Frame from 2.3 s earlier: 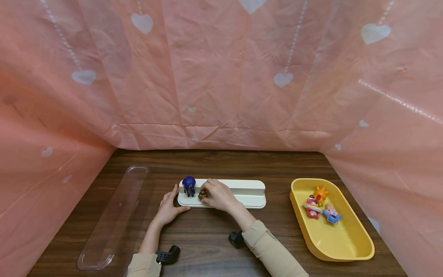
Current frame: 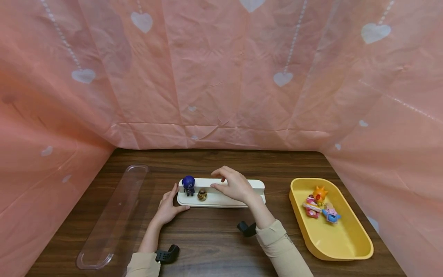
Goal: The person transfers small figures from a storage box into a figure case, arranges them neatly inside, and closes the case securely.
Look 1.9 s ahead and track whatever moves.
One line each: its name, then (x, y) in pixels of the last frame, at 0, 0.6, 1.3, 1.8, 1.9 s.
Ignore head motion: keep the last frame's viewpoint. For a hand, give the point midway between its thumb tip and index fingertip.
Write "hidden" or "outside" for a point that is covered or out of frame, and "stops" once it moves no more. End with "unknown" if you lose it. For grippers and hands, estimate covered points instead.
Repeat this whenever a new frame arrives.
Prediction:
right hand: (215, 181) (220, 178) (234, 179) (246, 178) unknown

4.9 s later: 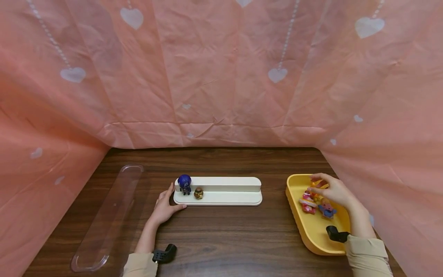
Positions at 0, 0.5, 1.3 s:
right hand: (312, 183) (311, 190) (310, 199)

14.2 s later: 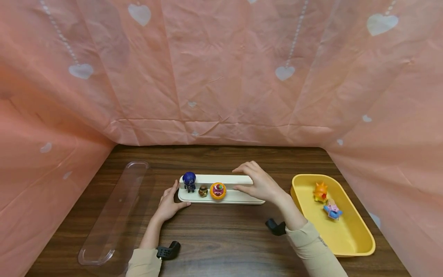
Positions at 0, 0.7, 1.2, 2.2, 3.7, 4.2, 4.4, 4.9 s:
right hand: (237, 181) (260, 169) (286, 159) (320, 155) (326, 172) (320, 182) (320, 184) (319, 191)

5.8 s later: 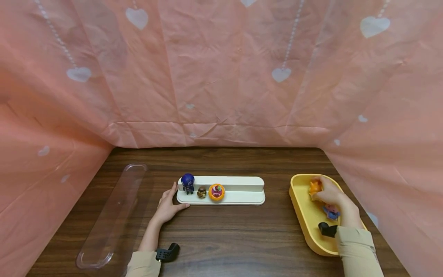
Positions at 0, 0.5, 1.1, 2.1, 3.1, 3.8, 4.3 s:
orange and yellow lion figure: (316, 189) (315, 186) (314, 181) (311, 168) (304, 163) (289, 165) (277, 170)
right hand: (316, 190) (314, 187) (314, 181) (314, 168) (307, 165) (294, 168) (281, 172)

